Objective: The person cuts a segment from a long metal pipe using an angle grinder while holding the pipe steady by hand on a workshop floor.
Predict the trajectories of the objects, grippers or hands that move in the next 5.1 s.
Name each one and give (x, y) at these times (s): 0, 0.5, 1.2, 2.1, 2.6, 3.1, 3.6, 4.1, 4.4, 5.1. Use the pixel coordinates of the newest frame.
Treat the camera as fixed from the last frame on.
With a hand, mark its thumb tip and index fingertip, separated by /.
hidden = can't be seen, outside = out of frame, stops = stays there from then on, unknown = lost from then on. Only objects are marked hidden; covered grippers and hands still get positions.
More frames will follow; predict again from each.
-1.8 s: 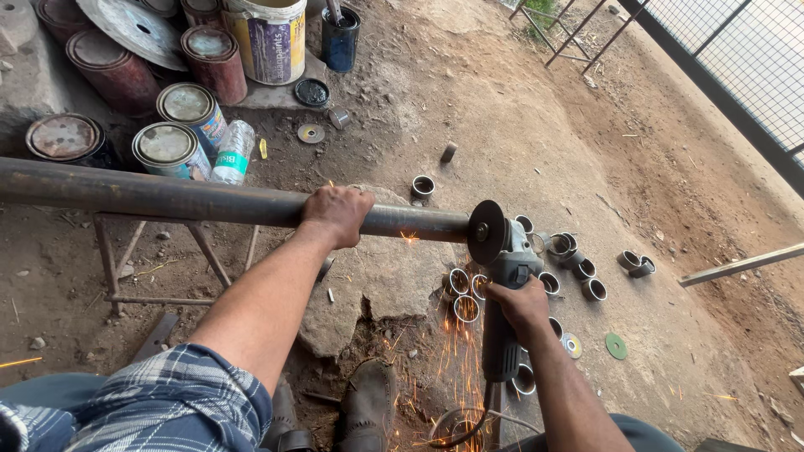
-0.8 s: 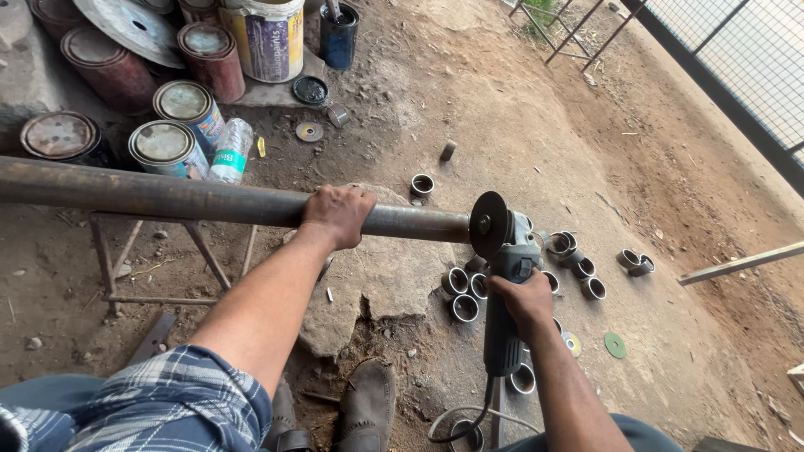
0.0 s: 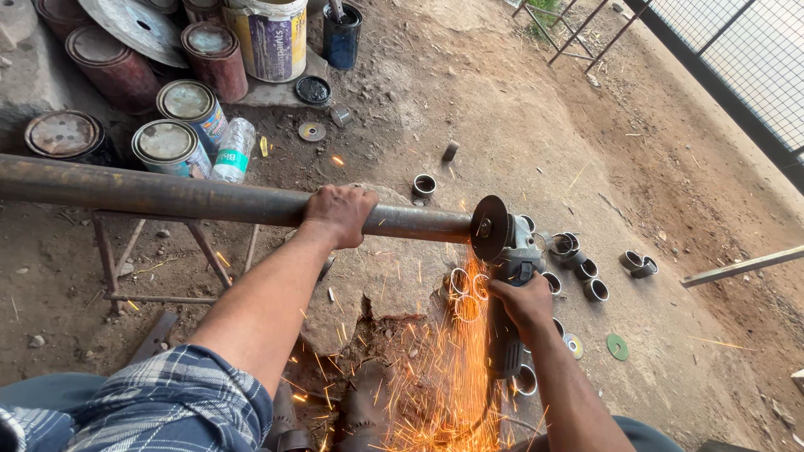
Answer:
left hand: (352, 225)/(366, 207) (351, 226)/(365, 206) (349, 231)/(361, 214) (349, 219)/(361, 205) (347, 219)/(360, 206) (348, 221)/(360, 207) (347, 220)/(359, 208) (346, 221)/(361, 206) (348, 220)/(361, 206) (348, 209)/(359, 209)

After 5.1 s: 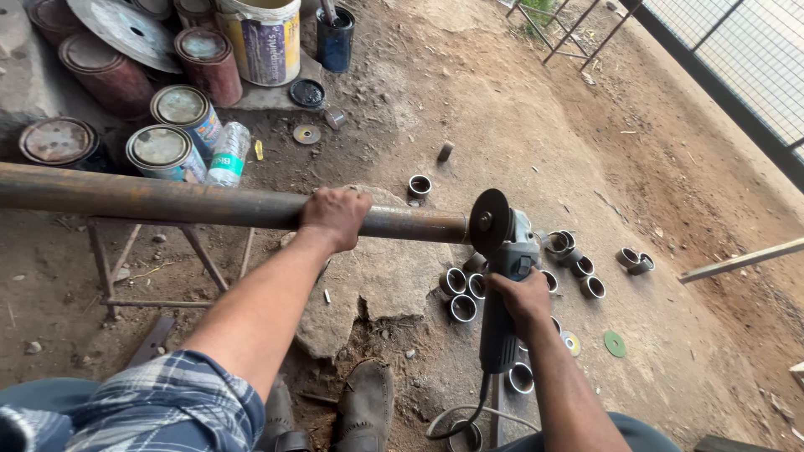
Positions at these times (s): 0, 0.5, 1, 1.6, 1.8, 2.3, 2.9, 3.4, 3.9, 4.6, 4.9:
left hand: (342, 213)/(353, 213) (342, 218)/(354, 211) (343, 221)/(353, 210) (341, 222)/(354, 210) (341, 222)/(354, 211) (341, 219)/(354, 210) (345, 234)/(353, 216) (344, 218)/(357, 213) stops

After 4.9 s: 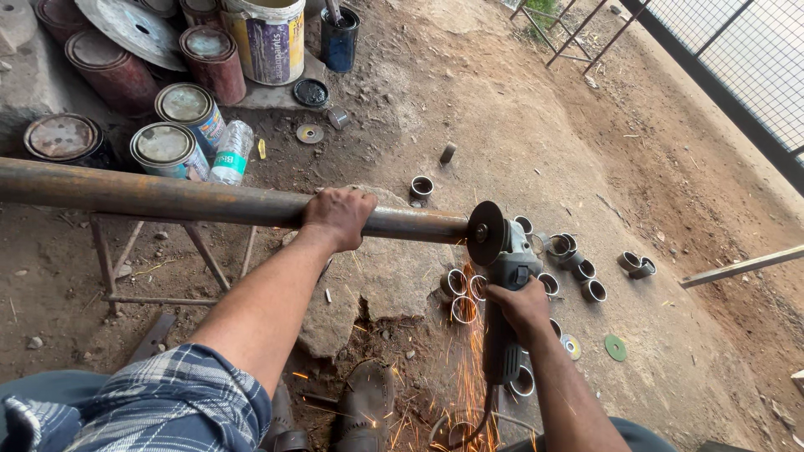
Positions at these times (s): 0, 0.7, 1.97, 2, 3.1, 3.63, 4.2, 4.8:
left hand: (349, 221)/(362, 210) (348, 218)/(361, 209) (353, 220)/(364, 208) (353, 220)/(364, 208) (353, 224)/(365, 208) (352, 224)/(366, 206) (357, 241)/(362, 219) (349, 220)/(360, 215)

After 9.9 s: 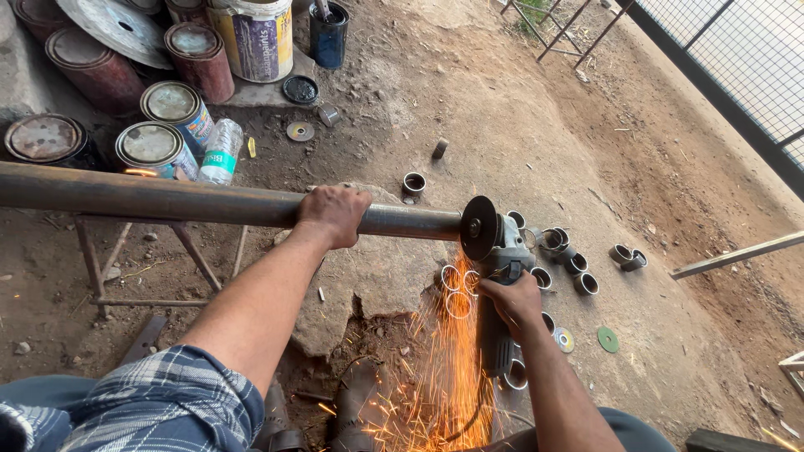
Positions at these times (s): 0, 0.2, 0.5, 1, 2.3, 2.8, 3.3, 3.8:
angle grinder: (500, 267) (499, 268) (500, 268) (505, 261) (499, 266) (500, 269) (498, 270) (492, 287)
right hand: (480, 288)/(490, 282) (480, 286)/(496, 280) (479, 287)/(496, 280) (485, 276)/(498, 271) (479, 285)/(497, 279) (480, 286)/(498, 281) (479, 287)/(493, 283) (474, 305)/(489, 295)

